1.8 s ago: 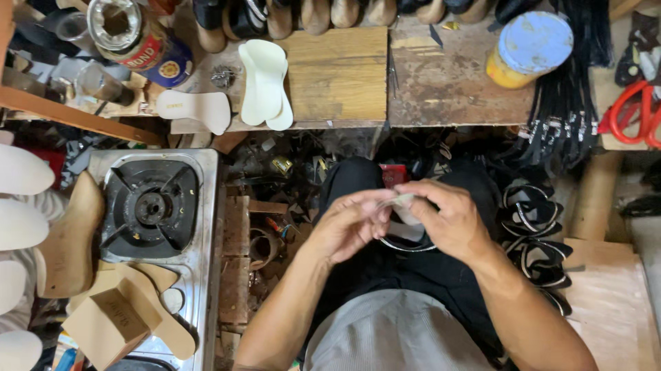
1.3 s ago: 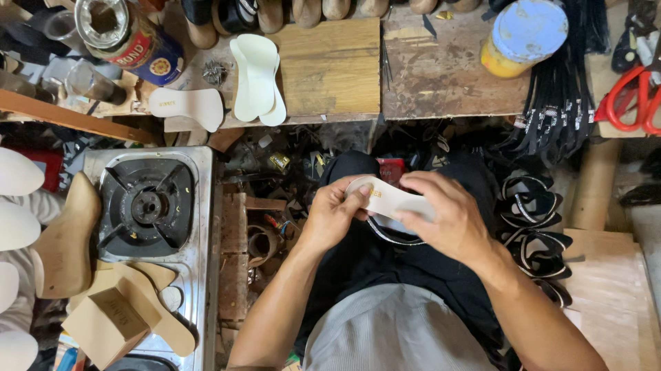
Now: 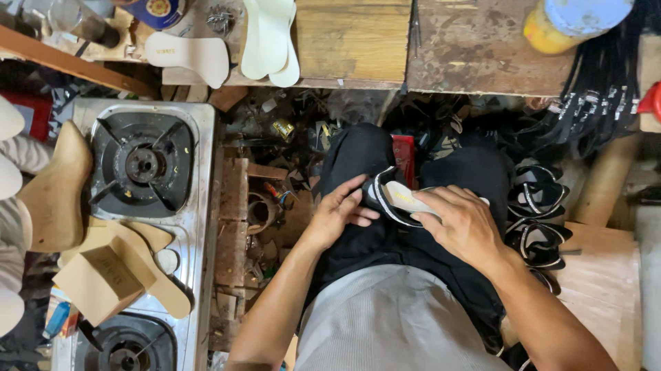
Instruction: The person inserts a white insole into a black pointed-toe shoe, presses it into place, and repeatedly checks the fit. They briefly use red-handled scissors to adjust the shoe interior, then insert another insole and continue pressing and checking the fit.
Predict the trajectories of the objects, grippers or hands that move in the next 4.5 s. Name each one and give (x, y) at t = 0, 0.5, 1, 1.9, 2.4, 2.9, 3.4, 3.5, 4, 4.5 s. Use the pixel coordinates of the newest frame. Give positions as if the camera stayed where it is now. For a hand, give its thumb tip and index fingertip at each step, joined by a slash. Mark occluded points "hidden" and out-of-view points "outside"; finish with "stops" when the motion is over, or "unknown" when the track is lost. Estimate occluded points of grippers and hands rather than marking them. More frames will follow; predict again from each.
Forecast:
white insole with gold lettering: (411, 200) (385, 203) (372, 198) (378, 200) (379, 201) (378, 198) (380, 197) stops
black pointed-toe shoe with rhinestone strap: (415, 206) (391, 208) (379, 203) (386, 205) (388, 206) (388, 203) (389, 202) stops
left hand: (358, 193)/(365, 178) (328, 181)/(358, 181) (339, 191)/(352, 179) (347, 193)/(357, 182) (350, 192)/(360, 182) (345, 184)/(359, 179) (352, 186)/(360, 179) stops
right hand: (418, 218)/(418, 196) (386, 214)/(382, 194) (373, 209)/(370, 190) (378, 212)/(374, 193) (381, 214)/(376, 195) (381, 209)/(376, 190) (382, 209)/(377, 190) (382, 209)/(377, 189) (394, 195)/(393, 188) (394, 188)/(393, 185)

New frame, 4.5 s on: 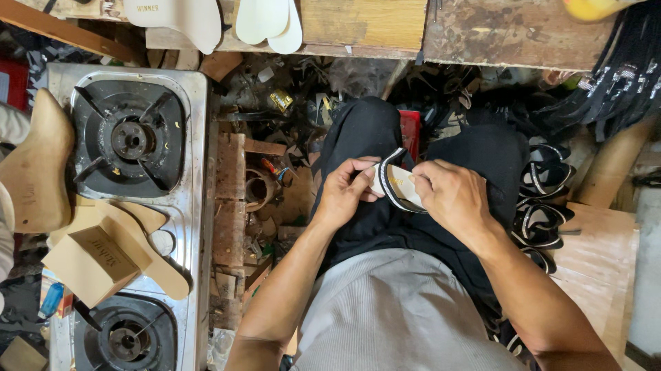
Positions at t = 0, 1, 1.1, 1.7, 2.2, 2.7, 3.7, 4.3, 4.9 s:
white insole with gold lettering: (403, 184) (405, 197) (406, 199) (411, 133) (430, 162) (409, 193) (454, 259) (461, 228) (472, 224)
black pointed-toe shoe with rhinestone strap: (415, 190) (416, 196) (417, 197) (409, 102) (426, 135) (402, 166) (457, 202) (463, 204) (469, 203)
left hand: (371, 169)/(378, 165) (386, 178)/(399, 151) (389, 182)/(411, 152) (399, 175)/(377, 138) (390, 206)/(379, 150) (404, 203)/(402, 180) (436, 249)/(445, 204) (451, 247)/(443, 205) (461, 243)/(459, 222)
right hand: (417, 177)/(416, 173) (415, 181)/(413, 182) (414, 183)/(413, 184) (425, 209)/(444, 164) (450, 202)/(440, 187) (468, 206)/(455, 186) (489, 265)/(499, 264) (476, 223)/(482, 210) (490, 210)/(495, 205)

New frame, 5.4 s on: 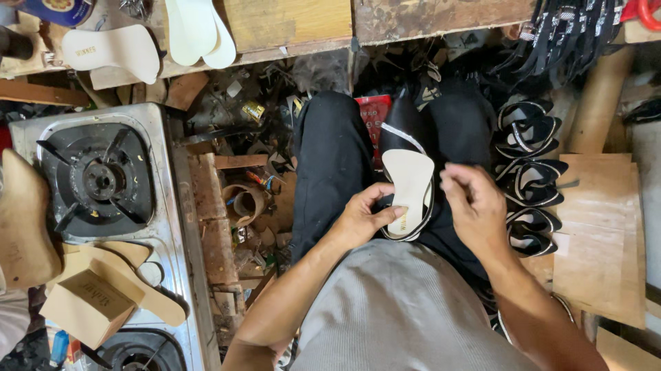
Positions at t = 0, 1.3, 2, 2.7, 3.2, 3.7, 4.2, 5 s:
white insole with gold lettering: (409, 190) (415, 187) (403, 191) (385, 170) (370, 158) (374, 160) (380, 157) (396, 142)
black pointed-toe shoe with rhinestone strap: (407, 167) (408, 163) (391, 169) (373, 150) (361, 143) (365, 144) (370, 141) (386, 120)
left hand: (403, 211)/(405, 194) (411, 209)/(394, 189) (401, 196)/(397, 182) (391, 183)/(382, 161) (383, 177)/(374, 152) (386, 181)/(377, 154) (389, 181)/(381, 154) (396, 194)/(395, 178)
right hand: (447, 181)/(450, 169) (429, 197)/(428, 196) (423, 204)/(419, 193) (408, 195)/(400, 185) (399, 194)/(394, 171) (398, 203)/(396, 173) (391, 211)/(395, 176) (426, 184)/(416, 163)

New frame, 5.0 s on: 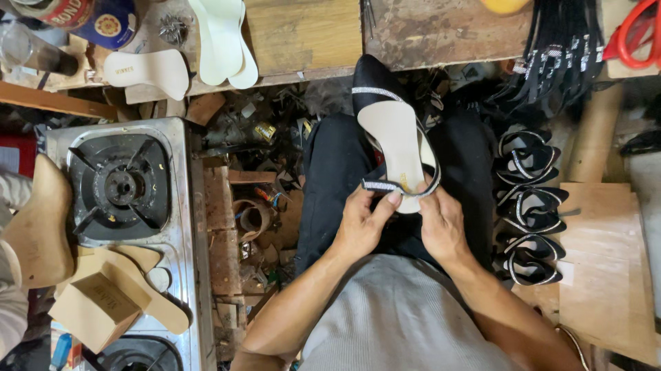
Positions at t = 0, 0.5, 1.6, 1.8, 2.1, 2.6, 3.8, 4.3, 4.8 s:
white insole with gold lettering: (399, 150) (386, 171) (398, 205) (396, 207) (397, 209) (391, 210) (392, 238) (382, 230) (386, 236)
black pointed-toe shoe with rhinestone strap: (390, 131) (376, 147) (389, 176) (387, 179) (388, 182) (383, 187) (380, 215) (364, 209) (368, 217)
left hand: (398, 196)/(398, 184) (373, 176)/(376, 163) (390, 184)/(379, 174) (384, 177)/(375, 172) (385, 179)/(375, 173) (373, 178)/(368, 176) (336, 161)/(372, 159) (309, 157)/(350, 152) (306, 176)/(348, 163)
right hand: (425, 187)/(416, 171) (410, 207)/(400, 198) (409, 179)/(415, 171) (408, 181)/(416, 174) (402, 176)/(412, 162) (400, 178)/(406, 172) (391, 207)/(394, 190) (393, 234)/(387, 227) (397, 227)/(390, 231)

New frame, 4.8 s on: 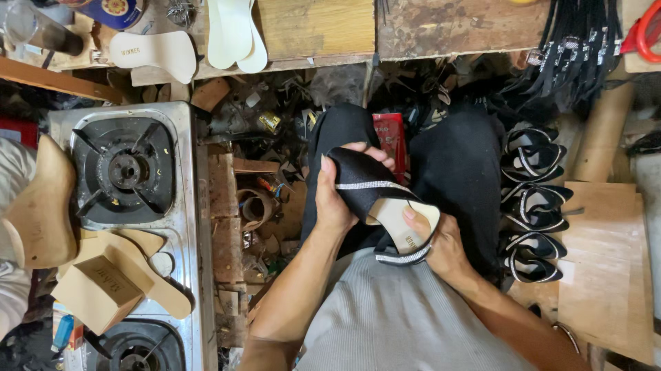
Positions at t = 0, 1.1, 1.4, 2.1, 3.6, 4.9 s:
white insole with gold lettering: (398, 221) (407, 231) (389, 209) (402, 224) (399, 210) (415, 199)
black pointed-toe shoe with rhinestone strap: (380, 201) (391, 209) (365, 190) (385, 203) (390, 226) (415, 219)
left hand: (321, 157)/(363, 146) (349, 169)/(383, 159) (299, 146)/(340, 133) (319, 157)/(361, 143) (401, 179)/(414, 146) (403, 186)/(409, 153)
right hand: (408, 212)/(400, 217) (411, 201)/(413, 210) (432, 230)/(408, 206) (411, 214)/(402, 216) (466, 135)/(430, 136) (432, 165)/(424, 166)

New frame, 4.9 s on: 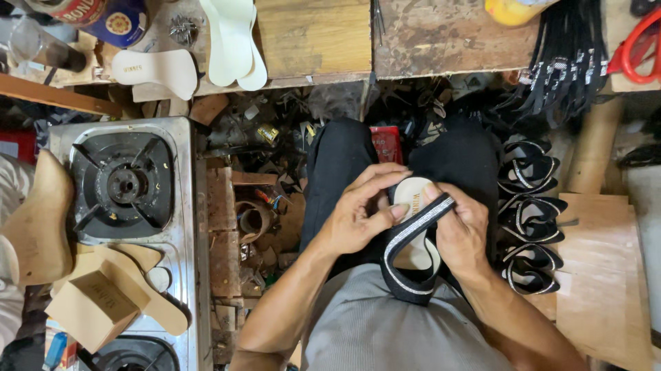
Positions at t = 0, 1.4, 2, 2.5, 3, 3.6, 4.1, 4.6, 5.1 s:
white insole with gold lettering: (413, 222) (377, 229) (371, 211) (420, 228) (412, 235) (407, 253) (408, 253) (393, 218) (400, 218)
black pointed-toe shoe with rhinestone strap: (413, 241) (387, 246) (395, 218) (438, 199) (419, 206) (412, 223) (411, 224) (381, 187) (388, 191)
left hand: (401, 210)/(407, 178) (349, 173)/(378, 183) (334, 176)/(341, 168) (407, 239)/(392, 247) (386, 240)/(396, 207) (404, 233)/(410, 229) (403, 219)/(407, 234) (374, 190)/(376, 188) (386, 197)/(373, 185)
right hand: (429, 188)/(421, 188) (404, 279)/(407, 235) (440, 254)/(450, 202) (484, 185)/(475, 154) (448, 175)/(443, 158) (431, 194)/(427, 176) (429, 195)/(424, 177) (422, 226)/(409, 191) (412, 207)/(413, 200)

